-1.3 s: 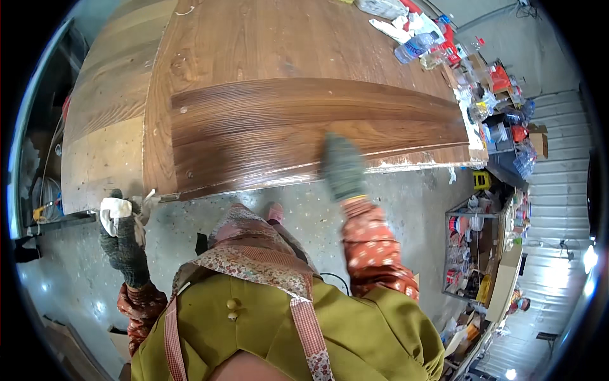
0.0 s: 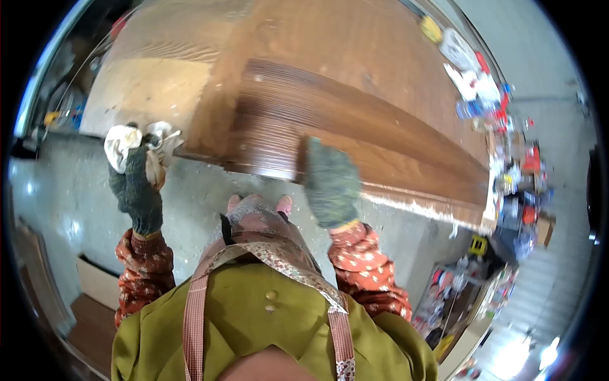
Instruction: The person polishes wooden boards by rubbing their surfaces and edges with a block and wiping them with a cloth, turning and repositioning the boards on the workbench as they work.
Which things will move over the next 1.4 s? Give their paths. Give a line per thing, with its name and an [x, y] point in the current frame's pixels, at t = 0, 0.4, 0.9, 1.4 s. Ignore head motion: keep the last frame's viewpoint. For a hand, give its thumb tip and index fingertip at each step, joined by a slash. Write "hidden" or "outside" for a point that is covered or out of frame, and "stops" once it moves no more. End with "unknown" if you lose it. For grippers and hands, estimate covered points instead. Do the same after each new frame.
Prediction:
white cloth: [138, 146] [161, 138] [296, 118] [289, 113]
small brown sanding block: [304, 159] [386, 181] [411, 166] [421, 193]
left hand: [133, 149]/[131, 131] [167, 138]/[159, 118] [315, 127]/[311, 101] [305, 119]/[303, 97]
right hand: [301, 174]/[298, 139] [389, 182]/[399, 164] [407, 184]/[408, 171] [416, 206]/[422, 193]

